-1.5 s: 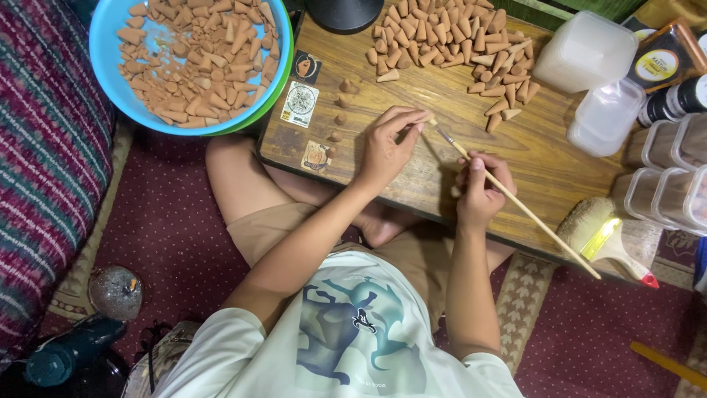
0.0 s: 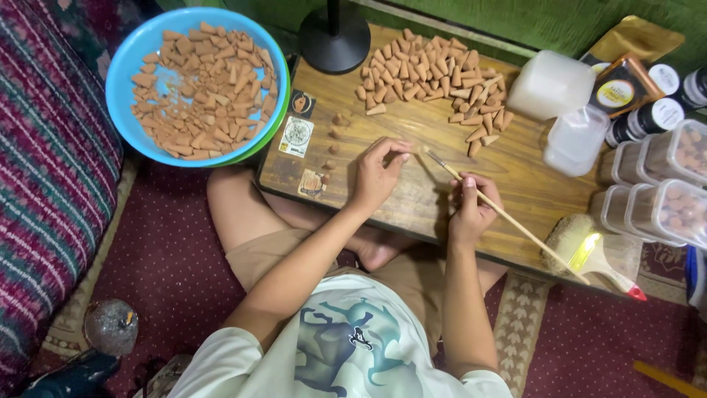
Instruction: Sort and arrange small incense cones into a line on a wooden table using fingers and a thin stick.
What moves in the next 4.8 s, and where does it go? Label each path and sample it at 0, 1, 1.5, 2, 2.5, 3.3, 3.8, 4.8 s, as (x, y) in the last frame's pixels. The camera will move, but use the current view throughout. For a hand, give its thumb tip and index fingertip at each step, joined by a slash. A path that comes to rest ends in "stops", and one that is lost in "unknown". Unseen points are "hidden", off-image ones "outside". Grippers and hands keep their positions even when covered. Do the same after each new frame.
thin long-handled paintbrush: (506, 216) (513, 214) (507, 213) (508, 211) (510, 212) (500, 217) (502, 216) (481, 175)
small tan incense cone: (413, 150) (413, 150) (410, 147) (411, 148) (409, 148) (407, 154) (411, 152) (366, 128)
left hand: (408, 154)/(408, 153) (406, 154)/(408, 148) (403, 152)/(404, 148) (402, 149)/(404, 146) (401, 149)/(402, 146) (400, 158)/(397, 155) (407, 154)/(406, 150) (353, 116)/(350, 113)
right hand: (474, 178)/(467, 174) (480, 180)/(473, 175) (474, 179)/(468, 175) (480, 178)/(474, 173) (479, 182)/(472, 176) (464, 185)/(459, 181) (466, 181)/(460, 178) (438, 142)/(431, 143)

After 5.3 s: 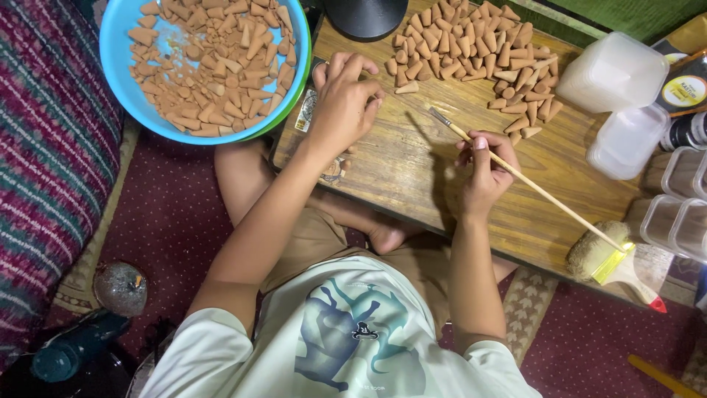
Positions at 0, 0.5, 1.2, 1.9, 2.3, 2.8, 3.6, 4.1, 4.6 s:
thin long-handled paintbrush: (526, 179) (529, 181) (547, 194) (644, 219) (633, 219) (575, 219) (537, 220) stops
left hand: (381, 100)/(378, 98) (379, 101)/(377, 95) (420, 108)/(422, 93) (516, 97)/(537, 89) (499, 97)/(517, 93) (457, 141)/(463, 130) (450, 145)/(456, 136) (449, 140)/(451, 125) (447, 134)/(446, 119)
right hand: (481, 139)/(472, 139) (485, 140)/(476, 140) (509, 150)/(498, 147) (613, 164)/(597, 163) (603, 167)/(590, 166) (535, 170)/(527, 164) (504, 178)/(494, 173) stops

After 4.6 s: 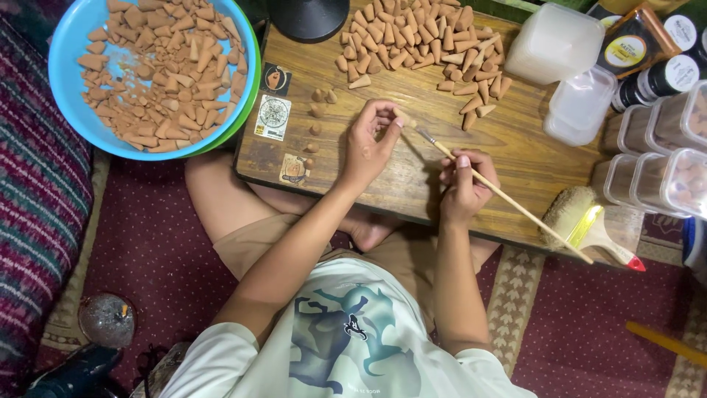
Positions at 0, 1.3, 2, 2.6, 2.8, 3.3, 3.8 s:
left hand: (399, 119)/(396, 105) (402, 128)/(403, 114) (399, 127)/(400, 118) (400, 125)/(400, 120) (399, 122)/(400, 110) (399, 121)/(399, 113) (398, 125)/(405, 115)

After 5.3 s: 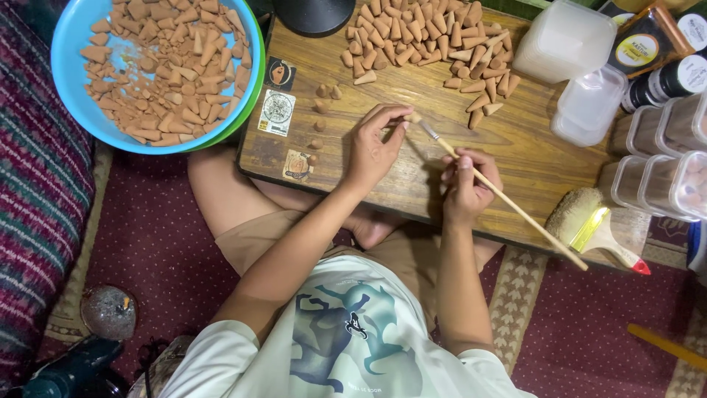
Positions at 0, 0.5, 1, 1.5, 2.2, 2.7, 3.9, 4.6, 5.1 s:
thin long-handled paintbrush: (499, 192) (502, 192) (502, 189) (499, 189) (504, 190) (478, 165) (478, 166) (584, 144) (567, 145)
small tan incense cone: (409, 117) (411, 116) (406, 113) (407, 116) (358, 108) (329, 88) (326, 89) (337, 103) (337, 103)
left hand: (403, 123)/(409, 113) (404, 124)/(409, 114) (402, 121)/(403, 105) (403, 121)/(404, 109) (349, 113)/(352, 111) (334, 104)/(335, 97) (332, 102)/(334, 95) (391, 67)/(403, 45) (411, 66)/(413, 49)
right hand: (468, 155)/(461, 152) (470, 155)/(463, 151) (474, 158)/(465, 154) (464, 157)/(456, 155) (449, 147)/(444, 143) (431, 130)/(424, 131) (434, 132)/(426, 132) (530, 91)/(521, 95) (521, 99)/(511, 100)

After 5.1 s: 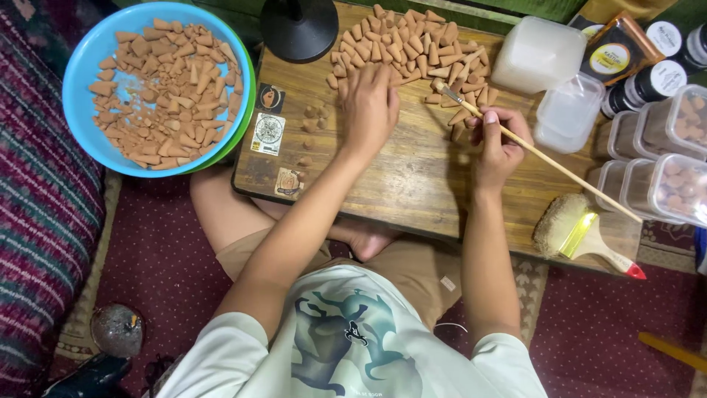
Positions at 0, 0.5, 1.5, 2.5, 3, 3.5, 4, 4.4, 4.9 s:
thin long-handled paintbrush: (539, 154) (516, 157) (518, 151) (517, 139) (523, 143) (518, 138) (523, 139) (520, 139) (521, 145)
small tan incense cone: hidden (408, 115) (403, 112) (402, 110) (400, 108) (395, 109) stops
left hand: (390, 86)/(391, 71) (404, 123)/(405, 111) (399, 121)/(400, 111) (397, 117)/(403, 104) (397, 114)/(399, 105) (392, 112)/(396, 103) (392, 112)/(396, 102) (389, 111)/(393, 103) (396, 122)/(390, 112)
right hand: (492, 112)/(483, 114) (457, 117)/(451, 120) (461, 118)/(454, 121) (477, 118)/(467, 116) (473, 119)/(466, 118) (477, 118)/(468, 117) (477, 117)/(470, 116) (477, 119)/(468, 118) (465, 119)/(461, 118)

